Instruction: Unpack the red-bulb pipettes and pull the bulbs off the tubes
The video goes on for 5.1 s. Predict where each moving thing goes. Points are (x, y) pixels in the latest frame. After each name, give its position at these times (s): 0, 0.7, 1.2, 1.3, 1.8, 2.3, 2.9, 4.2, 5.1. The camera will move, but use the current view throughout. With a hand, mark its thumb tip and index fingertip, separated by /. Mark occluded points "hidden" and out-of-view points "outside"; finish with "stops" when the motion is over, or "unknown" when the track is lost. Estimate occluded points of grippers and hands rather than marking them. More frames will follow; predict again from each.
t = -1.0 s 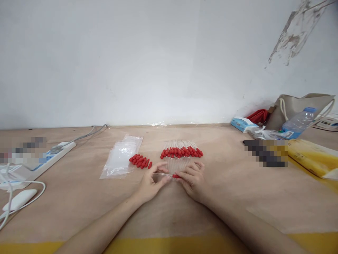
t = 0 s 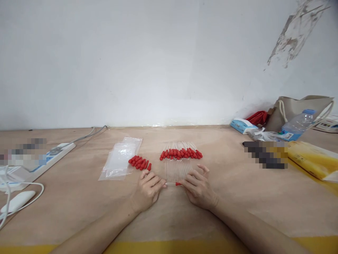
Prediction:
clear pipette with red bulb: (171, 184) (197, 165) (196, 166) stops
red pipette bulb: hidden (162, 157) (162, 157) (162, 157) (162, 156) (159, 158) (167, 182) (132, 153) hidden
clear pipette tube: hidden hidden hidden hidden hidden (168, 151) (176, 184) (175, 169) hidden
left hand: (162, 183)/(164, 184) (161, 169)/(163, 171) (169, 178)/(169, 169) (170, 178)/(170, 169) (164, 154)/(162, 151) (157, 160)/(157, 155) (166, 184)/(168, 180) (130, 156)/(129, 155) (155, 158)/(153, 158)
right hand: (187, 182)/(183, 184) (197, 164)/(198, 164) (194, 164)/(195, 165) (194, 164)/(195, 165) (197, 160)/(194, 159) (197, 161)/(197, 152) (178, 184)/(176, 183) (176, 170)/(176, 172) (183, 160)/(183, 161)

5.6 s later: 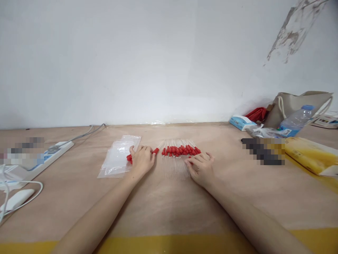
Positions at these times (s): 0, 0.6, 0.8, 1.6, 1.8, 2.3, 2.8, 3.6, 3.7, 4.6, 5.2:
red pipette bulb: (154, 152) (163, 172) (164, 177) (163, 181) (155, 174) (126, 149) (130, 153) hidden hidden hidden hidden
clear pipette tube: (161, 145) (175, 173) (173, 177) (173, 181) (177, 175) (171, 162) hidden hidden hidden hidden hidden
red pipette bulb: hidden (149, 148) (149, 148) (149, 148) (149, 148) (149, 148) (149, 148) (149, 144) (148, 143) (164, 181) (149, 162)
clear pipette tube: hidden (157, 143) (157, 143) (157, 143) (157, 143) (157, 143) (157, 143) (157, 139) (157, 137) (174, 181) (179, 167)
left hand: (154, 152)/(153, 154) (161, 174)/(163, 171) (166, 179)/(167, 175) (164, 181)/(164, 182) (155, 174)/(157, 175) (125, 152)/(121, 146) (126, 151)/(128, 151) (149, 145)/(147, 147) (148, 145)/(146, 146) (163, 180)/(163, 182) (147, 166)/(152, 160)
right hand: (188, 160)/(187, 163) (177, 174)/(175, 172) (175, 177)/(174, 177) (179, 181)/(174, 179) (184, 175)/(179, 175) (176, 163)/(174, 165) (164, 176)/(169, 170) (187, 162)/(186, 161) (187, 162)/(185, 156) (176, 181)/(173, 181) (186, 168)/(184, 168)

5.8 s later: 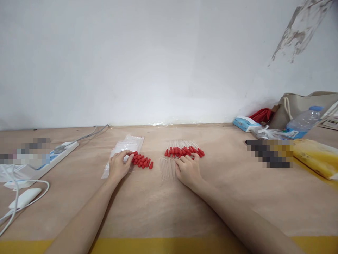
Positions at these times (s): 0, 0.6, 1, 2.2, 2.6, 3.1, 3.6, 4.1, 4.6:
red pipette bulb: (166, 152) (166, 152) (167, 152) (164, 176) (166, 179) (166, 179) (167, 180) (168, 178) (170, 184)
left hand: (133, 155)/(132, 155) (157, 159)/(156, 160) (167, 152)/(164, 156) (165, 178)/(166, 172) (166, 179)/(165, 181) (164, 179)/(162, 183) (164, 179)/(160, 186) (168, 179)/(172, 174) (168, 183)/(166, 185)
right hand: (178, 163)/(176, 165) (178, 162)/(180, 165) (192, 162)/(194, 167) (179, 178)/(178, 177) (180, 177)/(179, 178) (185, 177)/(180, 178) (187, 177)/(180, 180) (179, 178)/(177, 176) (178, 183)/(179, 184)

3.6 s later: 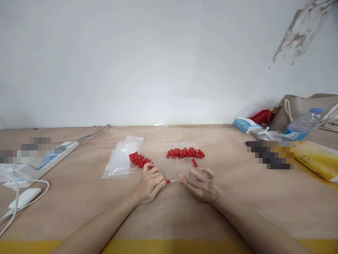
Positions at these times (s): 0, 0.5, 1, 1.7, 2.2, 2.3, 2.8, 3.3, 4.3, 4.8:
red pipette bulb: (167, 181) (168, 179) (170, 184) (139, 153) (135, 150) (136, 151) (135, 154) hidden hidden hidden
clear pipette tube: (177, 181) (177, 180) (177, 184) (187, 159) (170, 164) (169, 166) hidden hidden hidden hidden
red pipette bulb: hidden hidden hidden (168, 154) (168, 154) (168, 154) (168, 154) (168, 154) (166, 174) (167, 183)
clear pipette tube: hidden hidden hidden hidden hidden hidden hidden hidden (177, 177) (176, 185)
left hand: (164, 180)/(161, 187) (169, 180)/(172, 175) (169, 184)/(167, 186) (137, 156)/(139, 149) (135, 153)/(132, 152) (135, 153)/(133, 153) (131, 150)/(132, 150) (168, 152)/(165, 155) (159, 175)/(162, 176) (168, 183)/(167, 183)
right hand: (188, 178)/(181, 181) (180, 179)/(177, 177) (178, 184)/(179, 185) (194, 164)/(188, 160) (172, 165)/(172, 167) (171, 168)/(171, 170) (165, 170)/(172, 168) (195, 165)/(193, 165) (180, 179)/(177, 172) (179, 184)/(178, 185)

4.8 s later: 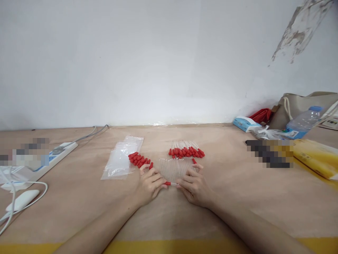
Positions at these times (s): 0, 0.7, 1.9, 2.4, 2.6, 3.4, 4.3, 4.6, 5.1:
red pipette bulb: (167, 183) (168, 187) (135, 158) hidden hidden hidden hidden hidden hidden
clear pipette tube: (176, 185) (176, 187) (171, 168) hidden hidden hidden hidden hidden hidden
red pipette bulb: (170, 152) (170, 152) (170, 152) (170, 152) (170, 152) (166, 147) (164, 180) (165, 184) (153, 179)
clear pipette tube: hidden hidden hidden hidden hidden (168, 142) (173, 181) (173, 185) (181, 173)
left hand: (168, 184)/(167, 184) (166, 185)/(166, 188) (139, 159)/(138, 156) (142, 161)/(143, 159) (154, 159)/(154, 157) (165, 147)/(163, 153) (166, 182)/(167, 179) (165, 183)/(163, 185) (151, 178)/(154, 176)
right hand: (179, 184)/(178, 185) (184, 188)/(177, 187) (170, 170)/(172, 170) (169, 190)/(169, 166) (162, 186)/(166, 162) (183, 167)/(184, 161) (174, 182)/(174, 181) (176, 185)/(174, 184) (186, 173)/(182, 172)

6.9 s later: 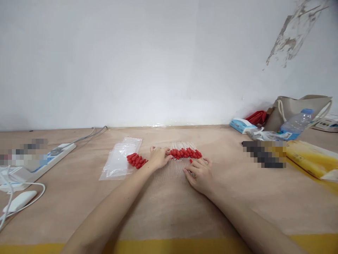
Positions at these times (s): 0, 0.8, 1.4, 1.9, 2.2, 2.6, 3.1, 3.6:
red pipette bulb: (171, 153) (165, 177) (165, 184) (139, 157) (131, 151) (130, 152) (130, 156) hidden
clear pipette tube: hidden (174, 171) (173, 184) (178, 161) (180, 163) (177, 169) hidden hidden
left hand: (171, 155)/(171, 152) (159, 180)/(164, 180) (166, 183)/(167, 184) (136, 160)/(140, 155) (130, 154)/(127, 149) (129, 154)/(128, 153) (124, 153)/(126, 150) (165, 160)/(161, 161)
right hand: (186, 170)/(187, 173) (178, 178)/(176, 164) (174, 185)/(170, 184) (187, 167)/(179, 161) (185, 166)/(182, 168) (179, 173)/(177, 169) (174, 177)/(176, 169) (184, 170)/(184, 169)

